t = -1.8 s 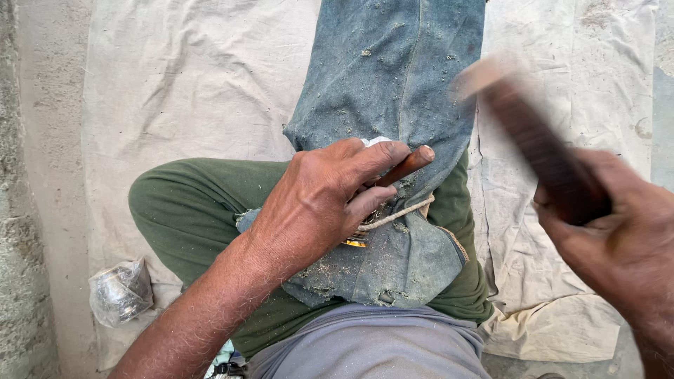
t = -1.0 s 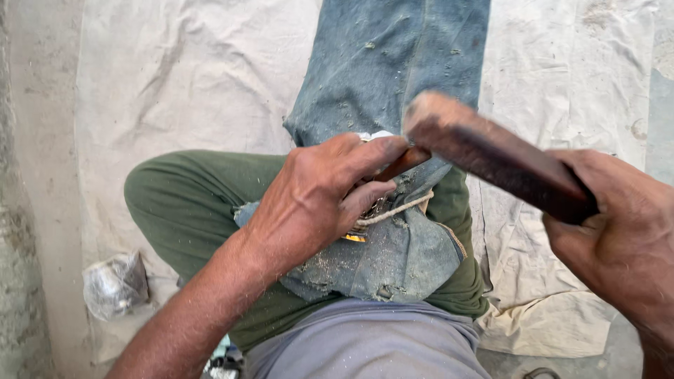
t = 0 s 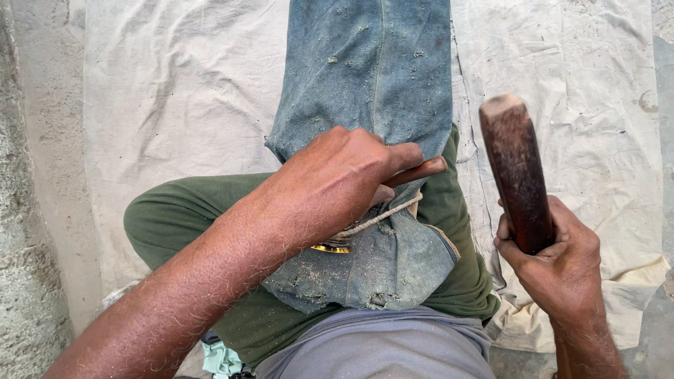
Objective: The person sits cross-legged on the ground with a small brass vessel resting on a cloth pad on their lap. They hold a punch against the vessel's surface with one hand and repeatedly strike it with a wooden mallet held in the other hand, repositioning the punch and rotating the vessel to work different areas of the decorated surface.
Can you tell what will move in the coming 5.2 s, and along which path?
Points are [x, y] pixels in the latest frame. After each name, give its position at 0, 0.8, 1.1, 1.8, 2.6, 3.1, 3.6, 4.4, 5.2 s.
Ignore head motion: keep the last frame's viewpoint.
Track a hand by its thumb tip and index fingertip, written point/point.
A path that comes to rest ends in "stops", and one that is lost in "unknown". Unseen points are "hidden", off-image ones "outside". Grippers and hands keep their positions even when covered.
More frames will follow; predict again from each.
dark wooden mallet: [519, 184] [491, 202] [551, 190] [521, 188] [582, 165] [532, 170] [534, 167] [529, 168] [642, 160]
wooden-handled punch: [413, 174] [415, 173] [416, 172] [418, 170] [417, 169] [415, 170] [414, 166] [411, 165] [388, 147]
left hand: [394, 197]/[435, 162] [394, 199]/[423, 160] [395, 196]/[424, 155] [399, 196]/[430, 156] [394, 195]/[435, 153] [398, 193]/[431, 154] [398, 188]/[417, 153] [397, 195]/[419, 147] [387, 182]/[387, 135]
right hand: [499, 236]/[507, 207] [487, 242]/[490, 220] [491, 236]/[507, 208] [506, 235]/[509, 209] [514, 220]/[525, 193] [533, 216]/[530, 199] [532, 216]/[526, 195] [555, 204]/[546, 178] [554, 199]/[573, 167]

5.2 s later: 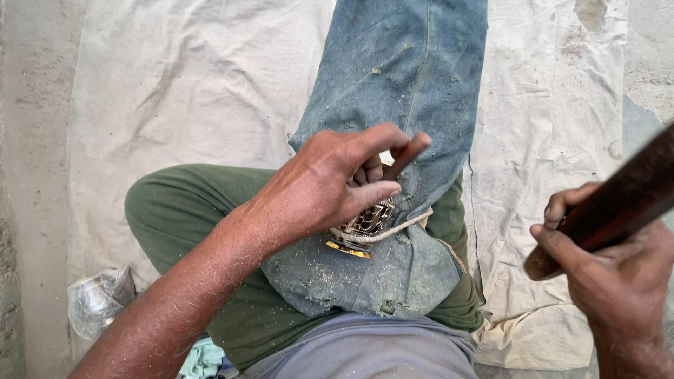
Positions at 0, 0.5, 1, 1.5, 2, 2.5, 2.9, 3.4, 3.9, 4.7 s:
dark wooden mallet: [621, 200] [580, 110] [603, 108] [618, 125] [595, 132] [514, 168] [516, 173] [610, 120] [632, 138] [517, 165]
wooden-handled punch: [403, 160] [405, 165] [408, 166] [409, 169] [389, 161] [397, 175] [401, 173] stops
left hand: [397, 194]/[403, 149] [393, 199]/[410, 147] [399, 201]/[417, 147] [398, 200]/[421, 147] [389, 198]/[392, 147] [393, 206]/[401, 157] [392, 206]/[398, 162] [394, 204]/[404, 154] [394, 197]/[408, 139] [396, 205]/[403, 153]
right hand: [542, 227]/[562, 199] [526, 187]/[536, 157] [522, 168]/[539, 128] [536, 208]/[553, 167] [561, 211]/[574, 198] [562, 197]/[547, 167] [565, 211]/[549, 173] [548, 188]/[557, 145] [554, 203]/[568, 171] [556, 198]/[539, 172]

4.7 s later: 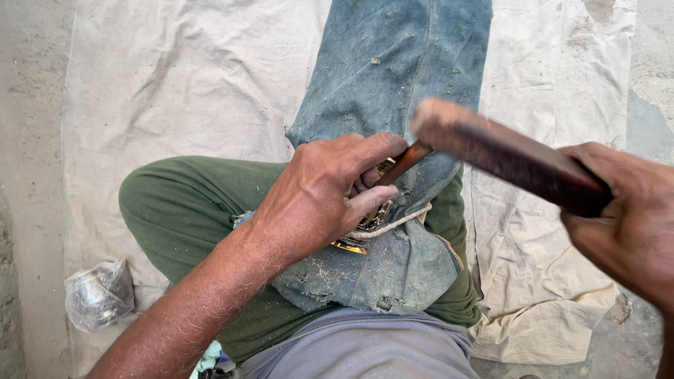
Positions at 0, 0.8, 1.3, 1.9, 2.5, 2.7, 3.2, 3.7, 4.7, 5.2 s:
dark wooden mallet: [518, 160] [637, 113] [526, 146] [610, 112] [651, 114] [631, 112] [658, 172] [593, 119] [606, 155] [523, 199]
wooden-handled punch: [401, 165] [398, 161] [398, 163] [395, 163] [397, 166] [397, 165] [392, 159] [402, 163] [391, 195] [391, 192]
left hand: [395, 200]/[403, 147] [393, 195]/[408, 136] [394, 196]/[403, 143] [391, 195]/[409, 138] [392, 197]/[406, 140] [392, 196]/[402, 145] [389, 192]/[401, 135] [394, 197]/[408, 144] [388, 218]/[398, 179] [383, 213]/[393, 172]
right hand: [557, 194]/[541, 167] [569, 180]/[584, 163] [554, 198]/[555, 165] [565, 187]/[586, 151] [579, 190]/[582, 164] [602, 170]/[598, 144] [579, 192]/[600, 159] [561, 181]/[581, 145] [510, 238]/[546, 183] [522, 259]/[533, 179]

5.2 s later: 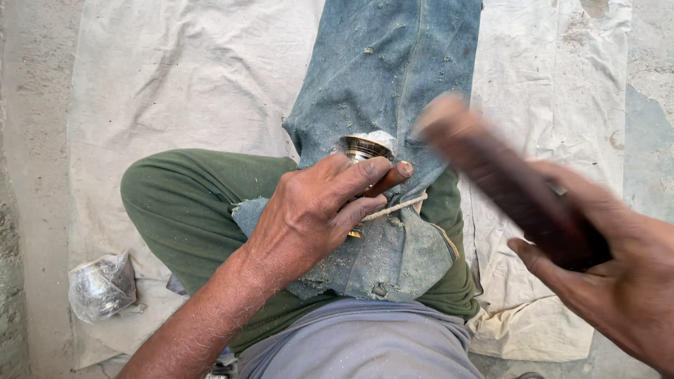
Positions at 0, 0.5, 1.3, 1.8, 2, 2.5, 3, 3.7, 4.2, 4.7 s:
dark wooden mallet: [518, 189] [544, 179] [519, 202] [572, 159] [551, 174] [534, 197] [516, 209] [571, 127] [573, 165] [443, 192]
wooden-handled punch: [386, 182] [392, 186] [391, 181] [391, 182] [391, 184] [390, 185] [387, 186] [352, 166] [294, 183] [321, 209]
left hand: [379, 203]/[387, 162] [380, 208]/[393, 168] [381, 209]/[390, 167] [379, 206]/[387, 166] [381, 206]/[387, 167] [381, 208]/[390, 168] [378, 211]/[388, 170] [364, 192]/[350, 152] [317, 195]/[292, 158] [322, 232]/[324, 187]
right hand: [519, 250]/[528, 169] [515, 248]/[525, 171] [539, 243]/[554, 209] [520, 243]/[528, 177] [516, 239]/[529, 174] [527, 246]/[543, 173] [539, 251]/[557, 212] [537, 208]/[554, 179] [510, 204]/[547, 176] [420, 237]/[413, 212]

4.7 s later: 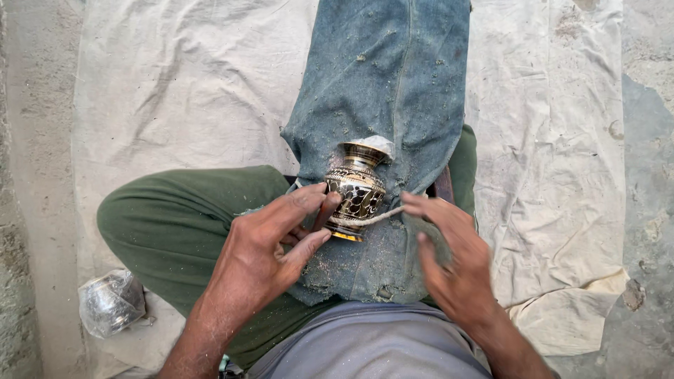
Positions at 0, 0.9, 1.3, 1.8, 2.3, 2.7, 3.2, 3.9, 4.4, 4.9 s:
dark wooden mallet: [444, 192] [451, 221] [486, 231] [576, 211] [469, 219] [468, 207] [494, 172] [460, 194] [493, 171] [474, 181]
wooden-handled punch: [323, 215] [241, 240] [270, 200] [377, 192] [372, 203] [377, 198] [385, 194] [390, 196] [395, 196] [399, 196]
left hand: [326, 237]/[325, 193] [254, 255]/[253, 222] [295, 218]/[284, 182] [377, 212]/[389, 175] [371, 218]/[381, 181] [377, 214]/[387, 178] [376, 218]/[389, 180] [378, 218]/[390, 177] [380, 224]/[394, 181] [381, 219]/[395, 182]
right hand: [424, 237]/[415, 213] [456, 269]/[467, 224] [474, 271]/[503, 216] [498, 267]/[517, 239] [518, 254]/[514, 209] [521, 245]/[514, 201] [497, 231]/[489, 200] [493, 227]/[495, 193] [497, 231]/[495, 190] [499, 221]/[507, 191]

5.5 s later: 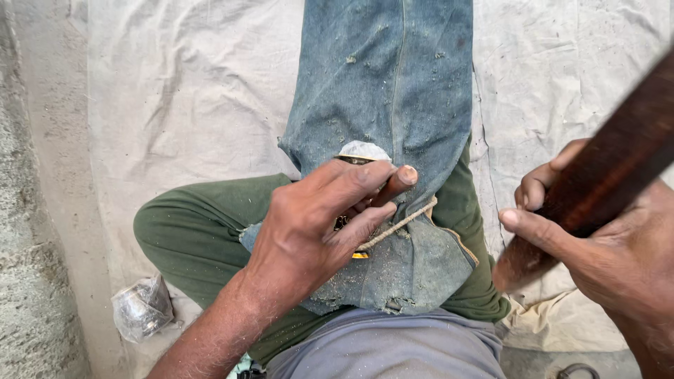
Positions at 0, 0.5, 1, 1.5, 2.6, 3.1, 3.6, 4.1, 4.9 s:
dark wooden mallet: [600, 174] [560, 149] [518, 138] [475, 180] [595, 134] [486, 171] [487, 170] [603, 131] [579, 139]
wooden-handled punch: [390, 189] [390, 183] [394, 185] [392, 194] [399, 179] [400, 181] [399, 181] [402, 176] [402, 175]
left hand: [390, 213]/[399, 168] [387, 211]/[404, 163] [388, 214]/[404, 169] [388, 213]/[401, 169] [390, 209]/[412, 157] [389, 208]/[401, 162] [389, 206]/[398, 159] [393, 204]/[404, 158] [393, 203]/[407, 154]
right hand: [512, 216]/[546, 169] [516, 236]/[542, 214] [506, 225]/[529, 196] [499, 222]/[520, 193] [519, 215]/[545, 192] [508, 226]/[533, 205] [513, 228]/[544, 209] [543, 233]/[565, 214] [540, 237]/[575, 218]

